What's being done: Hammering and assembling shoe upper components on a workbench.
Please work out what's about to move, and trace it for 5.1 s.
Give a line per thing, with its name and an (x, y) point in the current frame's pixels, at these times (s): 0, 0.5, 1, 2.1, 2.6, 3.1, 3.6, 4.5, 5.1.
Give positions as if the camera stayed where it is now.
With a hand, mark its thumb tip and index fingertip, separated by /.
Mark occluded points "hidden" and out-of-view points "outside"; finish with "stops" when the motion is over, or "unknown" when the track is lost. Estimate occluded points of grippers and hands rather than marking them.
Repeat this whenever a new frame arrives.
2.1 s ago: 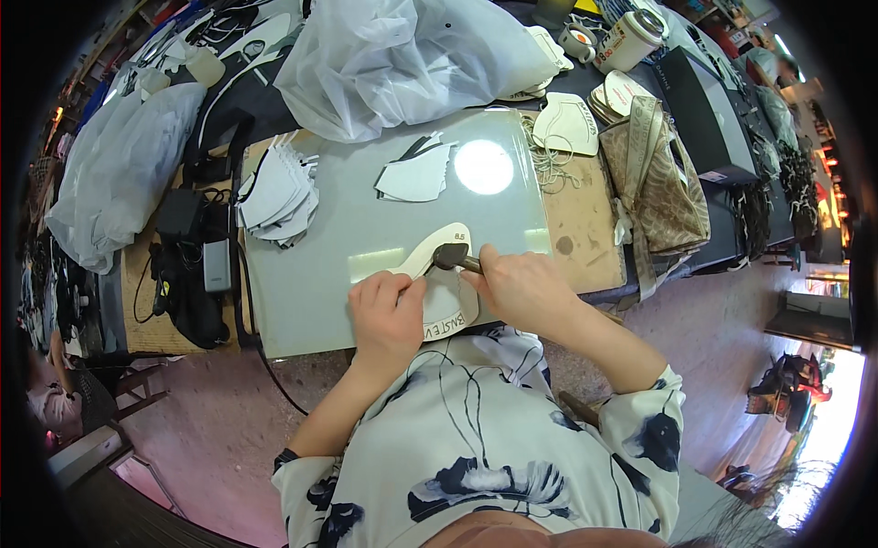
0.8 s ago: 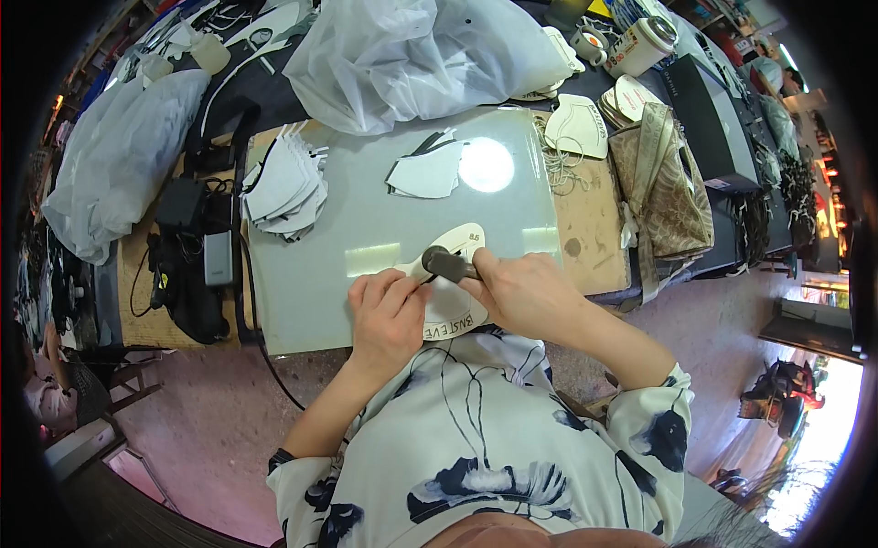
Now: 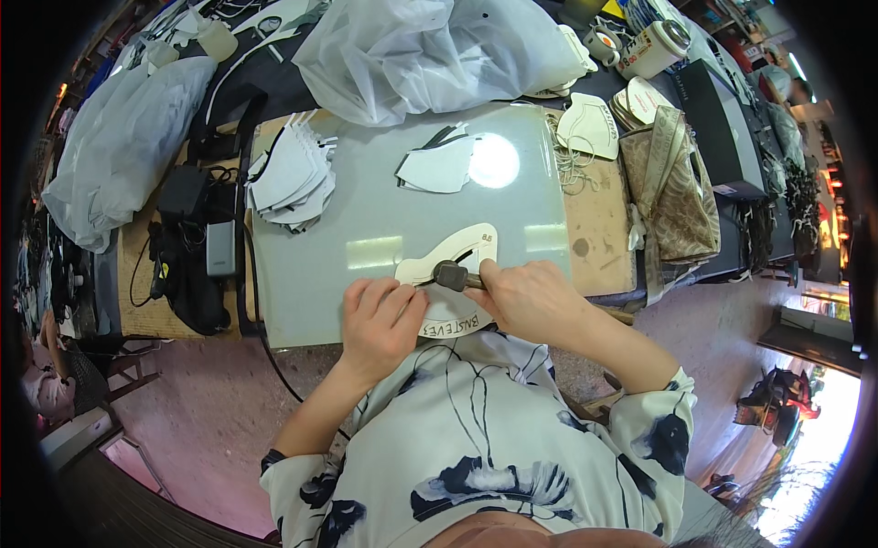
wooden-handled hammer: (475, 281) (471, 284) (464, 288) (449, 278) (513, 244) (493, 245) (505, 240) (504, 240) (519, 236)
cream template marked BNSTEVE3: (447, 292) (439, 288) (432, 273) (435, 288) (447, 279) (447, 279) (454, 267) (441, 270) (453, 298)
white shoe piece with black edge: (447, 301) (442, 307) (438, 311) (439, 300) (444, 293) (445, 282) (454, 278) (399, 230) (492, 190)
left hand: (420, 303)/(420, 294) (416, 309)/(414, 293) (417, 310)/(414, 293) (410, 311)/(404, 298) (411, 312)/(409, 289) (415, 303)/(409, 277) (459, 265)/(473, 248) (400, 206)/(416, 182) (409, 203)/(426, 203)
right hand: (470, 295)/(500, 288) (469, 296)/(503, 286) (463, 303)/(494, 291) (444, 287)/(470, 277) (494, 266)/(523, 263) (482, 257)/(504, 250) (489, 234)/(487, 243) (487, 234)/(487, 241) (480, 227)/(494, 202)

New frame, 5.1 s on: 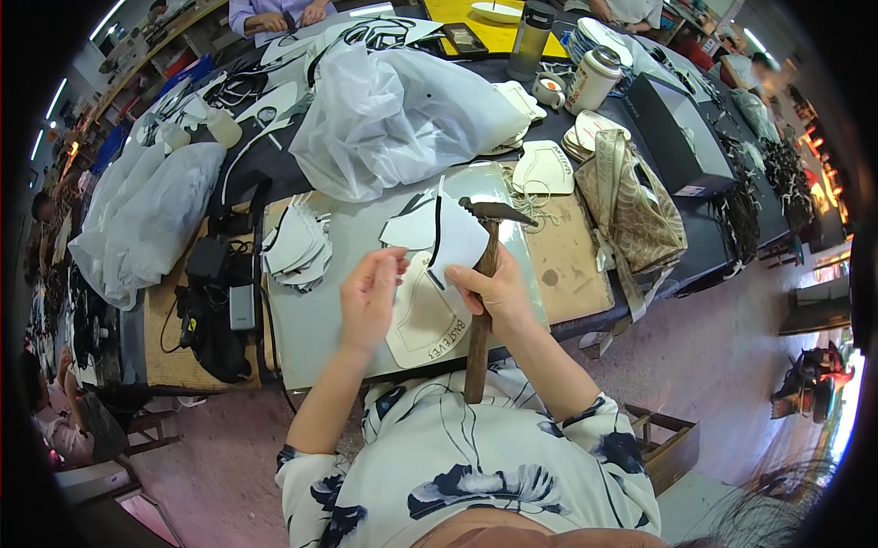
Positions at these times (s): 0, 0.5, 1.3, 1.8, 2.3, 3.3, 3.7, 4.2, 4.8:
wooden-handled hammer: (484, 274) (478, 277) (492, 282) (487, 282) (486, 287) (485, 288) (468, 298) (472, 298) (482, 300)
white shoe piece with black edge: (457, 240) (450, 250) (296, 238) stops
white shoe piece with black edge: (407, 229) (407, 229) (407, 229) (426, 224) (432, 306) (430, 314) (428, 312) (427, 317) (436, 310)
left hand: (390, 258)/(405, 258) (433, 234)/(434, 239) (359, 229)/(345, 218) (423, 244)/(412, 217) (429, 319)/(415, 313) (429, 326)/(414, 320) (424, 327)/(411, 318) (407, 334)/(393, 313) (443, 373)/(433, 321)
right hand: (448, 270)/(461, 250) (439, 280)/(456, 256) (472, 266)/(473, 271) (470, 269)/(468, 272) (467, 273)/(466, 278) (467, 277)/(467, 280) (453, 298)/(453, 296) (457, 298)/(455, 296) (466, 299)/(460, 293)

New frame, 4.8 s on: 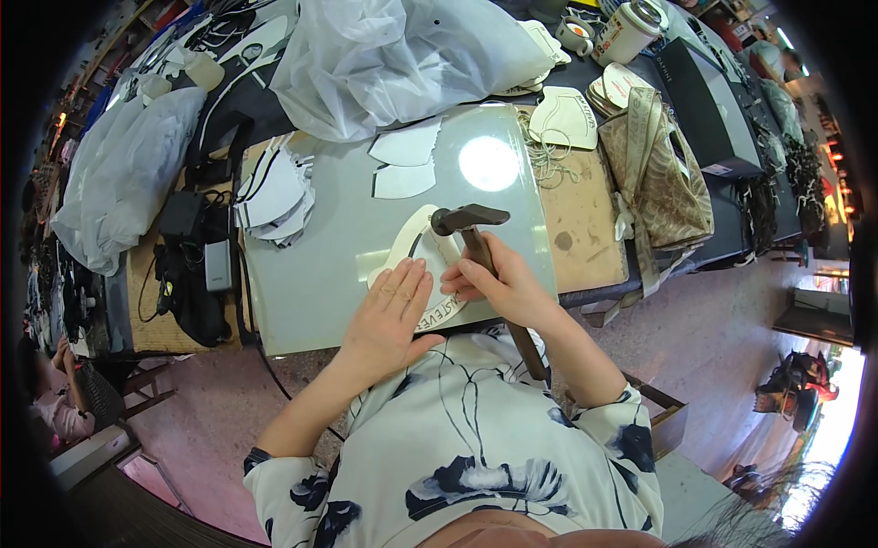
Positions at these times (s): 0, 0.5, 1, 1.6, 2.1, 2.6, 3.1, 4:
wooden-handled hammer: (483, 260) (500, 236) (482, 242) (479, 256) (476, 243) (462, 217) (455, 221) (480, 243)
left hand: (435, 339)/(426, 281) (430, 310)/(437, 268) (407, 278)/(408, 248) (420, 275)/(414, 248) (420, 263)/(420, 249) (423, 267)/(424, 246) (434, 287)/(430, 255) (424, 267)/(429, 245)
right hand: (465, 258)/(458, 251) (488, 244)/(502, 239) (473, 261)/(497, 254) (471, 272)/(496, 265) (471, 256)/(498, 249) (448, 236)/(460, 229) (446, 238)/(459, 238) (478, 254)/(498, 245)

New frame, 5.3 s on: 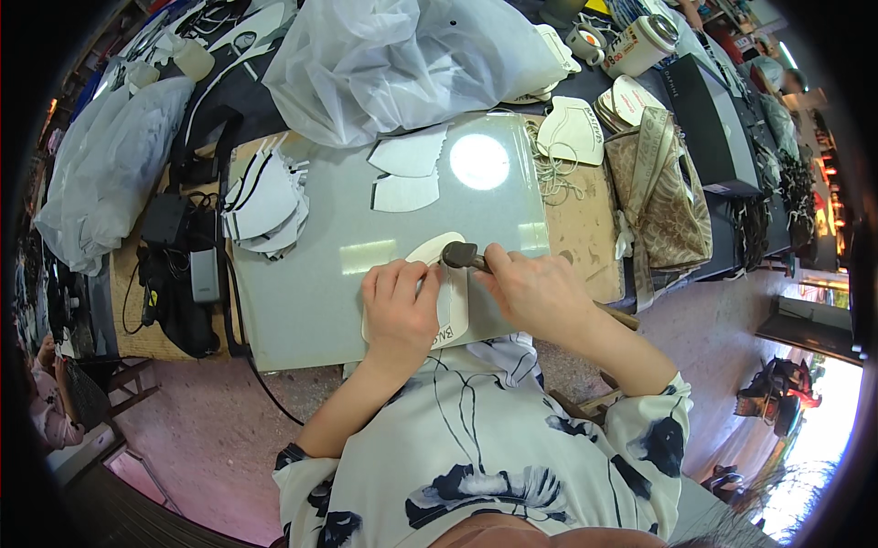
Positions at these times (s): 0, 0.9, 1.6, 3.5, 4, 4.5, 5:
wooden-handled hammer: (483, 263) (475, 263) (475, 265) (459, 273) (467, 279) (459, 289) (464, 291)
cream template marked BNSTEVE3: (444, 293) (444, 293) (437, 295) (431, 297) (428, 300) stops
white shoe piece with black edge: (443, 296) (442, 296) (438, 300) (433, 303) (430, 309) stops
left hand: (432, 285)/(433, 269) (426, 290)/(428, 280) (417, 299)/(421, 281) (415, 302)/(415, 293) (403, 314)/(409, 299) (405, 314)/(411, 299) (399, 316)/(405, 306)
right hand: (480, 277)/(504, 269) (473, 279)/(502, 269) (471, 281)/(498, 275) (458, 293)/(489, 283) (461, 295)/(492, 286) (457, 304)/(485, 292) (459, 307)/(486, 296)

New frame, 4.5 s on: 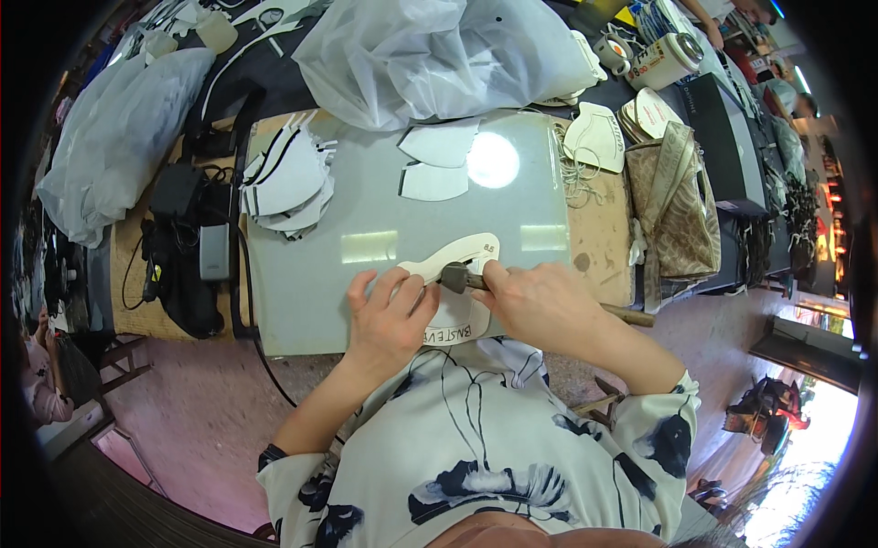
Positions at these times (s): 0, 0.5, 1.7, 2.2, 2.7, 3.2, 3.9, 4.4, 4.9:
wooden-handled hammer: (480, 282) (484, 285) (475, 291) (476, 293) (471, 296) (460, 300) (446, 294) (495, 275) (495, 269)
white shoe piece with black edge: (450, 306) (449, 306) (448, 311) (446, 315) (442, 319) (438, 323) (435, 317) (441, 300) (441, 298)
left hand: (423, 304)/(431, 289) (416, 306)/(424, 296) (420, 307)/(421, 298) (416, 310)/(416, 304) (413, 310)/(414, 298) (414, 313)/(408, 310) (415, 320)/(398, 316) (414, 320)/(408, 301) (410, 318)/(408, 300)
right hand: (478, 297)/(506, 288) (478, 300)/(505, 291) (471, 304)/(497, 293) (471, 306)/(497, 295) (469, 308)/(497, 295) (458, 312)/(488, 303) (441, 304)/(468, 292) (486, 291)/(512, 284) (478, 277)/(505, 269)

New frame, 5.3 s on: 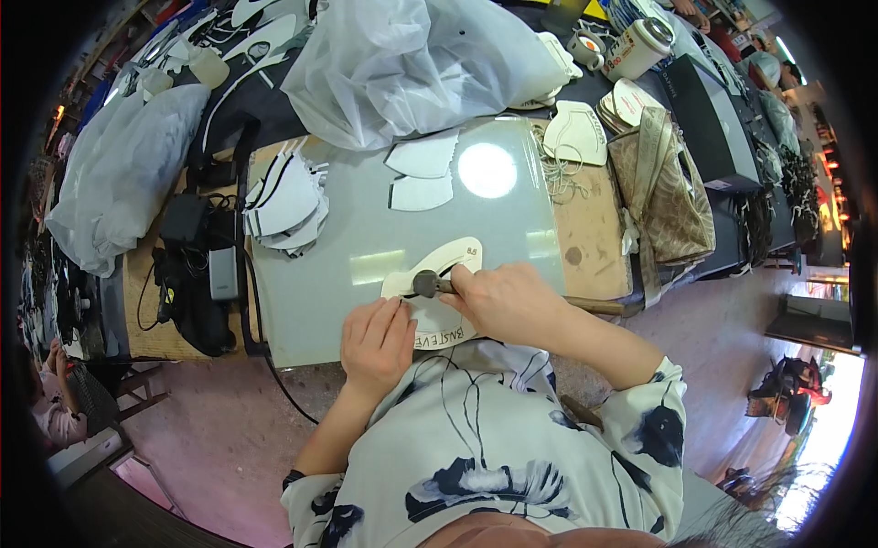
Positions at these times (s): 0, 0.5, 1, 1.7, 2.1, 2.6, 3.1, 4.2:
wooden-handled hammer: (453, 288) (485, 269) (486, 271) (483, 259) (485, 255) (494, 256) (487, 252) (503, 243)
cream template marked BNSTEVE3: (438, 299) (438, 299) (438, 298) (425, 288) (429, 286) (430, 285) (439, 284) (448, 282)
white shoe piece with black edge: (436, 308) (434, 300) (445, 299) (294, 190) (278, 195) stops
white shoe piece with black edge: (423, 156) (423, 156) (423, 156) (423, 156) (426, 156) (402, 184) (431, 278) (434, 278)
left hand: (405, 321)/(404, 306) (402, 311)/(400, 290) (426, 304)/(426, 302) (286, 192)/(266, 172) (423, 162)/(398, 135) (395, 200)/(392, 175) (425, 296)/(418, 254) (425, 291)/(413, 251)
right hand: (449, 298)/(474, 288) (465, 266)/(472, 280) (468, 264)/(471, 275) (465, 248)/(463, 262) (469, 247)/(468, 263) (476, 244)/(472, 257) (471, 234)/(473, 252) (490, 225)/(478, 235)

